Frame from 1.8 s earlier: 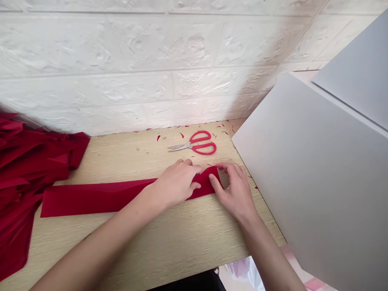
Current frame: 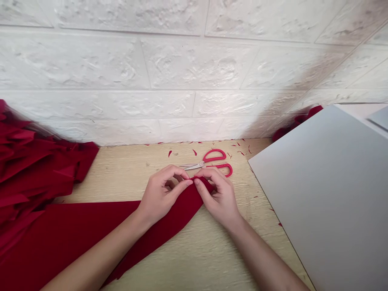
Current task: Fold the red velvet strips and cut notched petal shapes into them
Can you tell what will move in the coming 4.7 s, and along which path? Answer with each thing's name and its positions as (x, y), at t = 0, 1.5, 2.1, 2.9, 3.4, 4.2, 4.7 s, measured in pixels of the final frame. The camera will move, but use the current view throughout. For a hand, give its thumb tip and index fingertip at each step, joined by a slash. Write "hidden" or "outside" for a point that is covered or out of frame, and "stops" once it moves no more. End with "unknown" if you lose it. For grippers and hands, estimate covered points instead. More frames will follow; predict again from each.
red velvet strip: (114, 220) (103, 225) stops
left hand: (191, 179)/(187, 181) (189, 181)/(187, 183) (189, 181)/(189, 183) (189, 181)/(192, 182) (185, 179)/(188, 181) (184, 179)/(188, 181) (185, 184)/(189, 185)

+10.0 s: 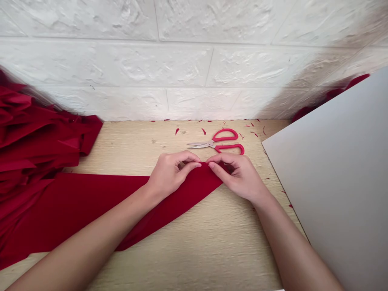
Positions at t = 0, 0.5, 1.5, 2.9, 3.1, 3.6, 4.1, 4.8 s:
left hand: (200, 163)/(200, 164) (199, 165)/(199, 166) (199, 164)/(203, 167) (199, 162)/(201, 166) (198, 159)/(197, 163) (195, 153)/(193, 156) (197, 157)/(195, 161) (199, 160)/(196, 164)
right hand: (210, 163)/(204, 166) (209, 163)/(204, 166) (206, 162)/(202, 166) (205, 161)/(201, 165) (206, 163)/(203, 163) (207, 163)/(208, 168) (209, 163)/(213, 172) (204, 164)/(205, 170)

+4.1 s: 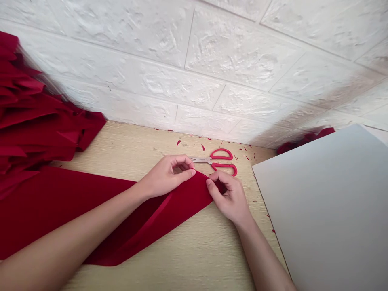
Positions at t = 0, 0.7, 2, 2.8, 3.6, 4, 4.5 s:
red velvet strip: (104, 197) (107, 198) (102, 199) (99, 205) (97, 205) (98, 203) (95, 202)
left hand: (197, 172)/(194, 175) (199, 175)/(195, 178) (208, 164)/(210, 162) (204, 164)/(203, 166) (202, 176)/(197, 180) (200, 171)/(195, 179) (204, 165)/(186, 174)
right hand: (207, 179)/(209, 188) (202, 179)/(202, 185) (217, 183)/(210, 193) (207, 179)/(215, 195) stops

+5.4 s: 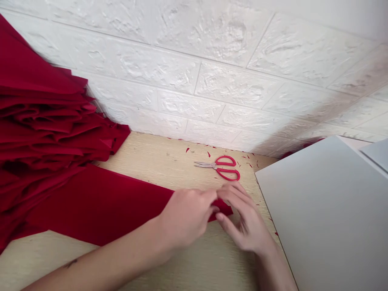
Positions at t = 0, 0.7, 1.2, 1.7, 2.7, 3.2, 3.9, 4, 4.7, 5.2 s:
red velvet strip: (118, 205) (135, 214) (133, 211) (126, 205) (130, 199) (127, 201) (127, 201) (125, 202) (124, 202) (121, 202)
left hand: (211, 206)/(211, 209) (208, 231)/(218, 238) (217, 222)/(216, 233) (212, 192)/(204, 202) (206, 187)/(202, 182) (204, 189)/(205, 186) (203, 183)/(207, 186) (202, 183)/(206, 186) (199, 179)/(194, 184) (199, 181)/(196, 188)
right hand: (216, 212)/(215, 207) (259, 229)/(241, 216) (235, 205)/(230, 228) (220, 198)/(208, 184) (212, 190)/(205, 186) (208, 190)/(203, 185) (207, 191)/(202, 186) (207, 190)/(202, 186) (208, 188)/(205, 188) (208, 189)/(204, 183)

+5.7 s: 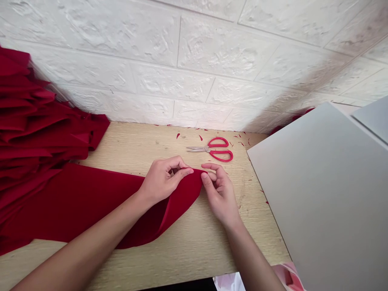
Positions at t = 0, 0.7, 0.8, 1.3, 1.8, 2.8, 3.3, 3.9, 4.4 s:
red velvet strip: (109, 201) (110, 202) (110, 202) (112, 200) (111, 200) (102, 204) (92, 207) (145, 204) (126, 199)
left hand: (192, 169)/(185, 176) (193, 171)/(183, 178) (193, 170)/(184, 178) (194, 174)/(177, 180) (188, 163)/(179, 175) (195, 169)/(189, 177) (197, 170)/(194, 180) (160, 208)/(164, 190) (109, 208)/(126, 209)
right hand: (202, 172)/(201, 168) (202, 173)/(203, 172) (201, 173)/(201, 174) (199, 172)/(198, 175) (201, 173)/(195, 177) (198, 169)/(197, 173) (210, 168)/(221, 185) (237, 154)/(244, 175) (216, 156)/(218, 173)

